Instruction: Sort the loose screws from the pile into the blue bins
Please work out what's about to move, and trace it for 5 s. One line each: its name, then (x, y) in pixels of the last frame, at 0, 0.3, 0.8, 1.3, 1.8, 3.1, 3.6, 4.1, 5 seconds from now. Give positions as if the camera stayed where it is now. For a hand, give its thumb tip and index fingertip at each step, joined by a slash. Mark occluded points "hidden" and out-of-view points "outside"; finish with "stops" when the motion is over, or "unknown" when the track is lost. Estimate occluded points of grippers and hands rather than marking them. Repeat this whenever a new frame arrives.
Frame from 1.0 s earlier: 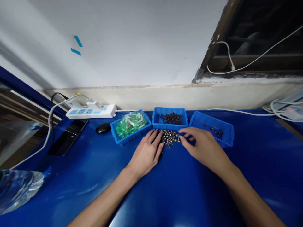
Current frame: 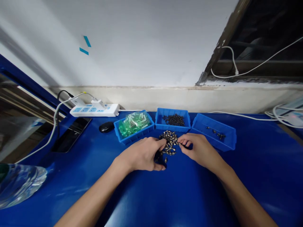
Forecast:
small dark screw: (166, 161) (166, 161) (158, 158) (166, 149) hidden hidden hidden hidden hidden
left hand: (161, 169)/(159, 157) (166, 155)/(159, 151) (154, 158)/(156, 161) (167, 150)/(161, 149) (154, 144)/(160, 142) (167, 142)/(165, 143) (167, 141)/(168, 140) (154, 144)/(159, 144) (164, 141)/(162, 140)
right hand: (181, 145)/(176, 145) (180, 144)/(179, 143) (198, 126)/(196, 121) (168, 152)/(163, 149) (203, 123)/(203, 118) (167, 149)/(165, 144) (169, 146)/(168, 144) (201, 123)/(204, 119) (169, 145)/(166, 141)

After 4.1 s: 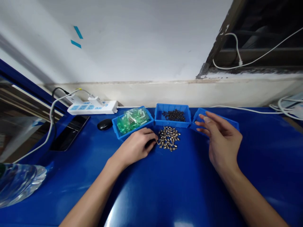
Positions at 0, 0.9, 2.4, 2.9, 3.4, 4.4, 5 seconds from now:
small dark screw: hidden hidden (163, 139) (169, 140) hidden hidden hidden
left hand: (154, 141)/(159, 140) (164, 137)/(162, 136) (163, 140)/(161, 142) (167, 140)/(166, 138) (157, 137)/(159, 137) (165, 142)/(166, 131) (158, 140)/(163, 140)
right hand: (203, 117)/(206, 113) (169, 141)/(166, 137) (172, 139)/(168, 134) (172, 139)/(170, 139) (193, 124)/(195, 114) (167, 145)/(163, 139) (197, 122)/(199, 111)

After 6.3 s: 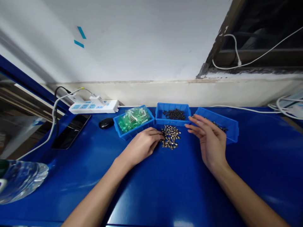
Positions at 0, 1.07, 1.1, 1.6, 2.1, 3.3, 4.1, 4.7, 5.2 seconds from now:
left hand: (160, 139)/(166, 140) (171, 139)/(160, 134) (171, 139)/(160, 135) (156, 142)/(163, 144) (168, 138)/(161, 138) (159, 143)/(162, 146) (163, 144)/(163, 146) (171, 142)/(162, 137) (162, 140)/(167, 140)
right hand: (196, 120)/(194, 116) (169, 142)/(167, 137) (169, 143)/(167, 138) (204, 120)/(207, 112) (174, 135)/(172, 132) (201, 120)/(198, 114) (186, 127)/(181, 125) (169, 145)/(166, 143) (196, 121)/(195, 118)

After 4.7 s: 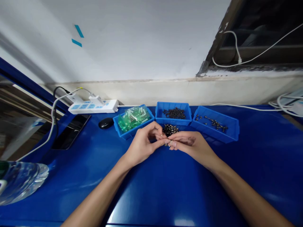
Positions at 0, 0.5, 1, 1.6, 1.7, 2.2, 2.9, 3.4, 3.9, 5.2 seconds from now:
small dark screw: hidden hidden (167, 135) (173, 133) (183, 126) hidden hidden hidden hidden hidden
small dark screw: hidden hidden hidden hidden hidden hidden (166, 139) (170, 138) (196, 118) hidden
left hand: (171, 141)/(162, 136) (162, 139)/(167, 139) (166, 135)/(165, 135) (165, 135)/(167, 135) (164, 138)/(168, 138) (161, 141)/(165, 140) (168, 139)/(168, 140) (171, 139)/(166, 128) (161, 139)/(166, 139) (172, 138)/(173, 143)
right hand: (169, 144)/(167, 142) (197, 120)/(195, 116) (176, 135)/(173, 130) (173, 135)/(174, 134) (182, 126)/(185, 125) (200, 117)/(201, 113) (175, 134)/(173, 131) (169, 142)/(167, 138) (196, 119)/(200, 116) (169, 142)/(169, 139)

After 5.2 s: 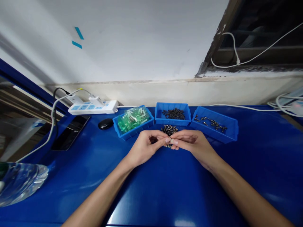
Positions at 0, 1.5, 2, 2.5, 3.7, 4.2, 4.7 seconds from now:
left hand: (172, 138)/(172, 143) (166, 146)/(169, 144) (160, 141)/(164, 142) (163, 136)/(167, 136) (161, 144)/(164, 145) (163, 143)/(167, 144) (170, 139)/(162, 134)
right hand: (169, 142)/(169, 139) (187, 124)/(184, 123) (200, 119)/(199, 113) (184, 127)/(181, 123) (198, 119)/(198, 113) (193, 122)/(192, 118) (169, 141)/(168, 140)

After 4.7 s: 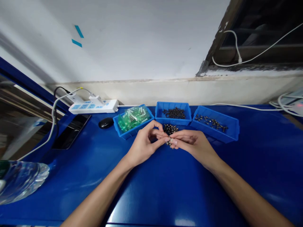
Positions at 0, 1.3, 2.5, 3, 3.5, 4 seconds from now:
small dark screw: hidden hidden (171, 138) (185, 120) hidden hidden
left hand: (171, 138)/(163, 134) (172, 139)/(167, 137) (171, 140)/(169, 131) (174, 152)/(175, 146) (166, 143)/(168, 145) (171, 137)/(168, 136)
right hand: (169, 141)/(168, 139) (171, 141)/(170, 139) (173, 139)/(170, 136) (188, 124)/(187, 120) (187, 125)/(185, 120) (172, 140)/(170, 136)

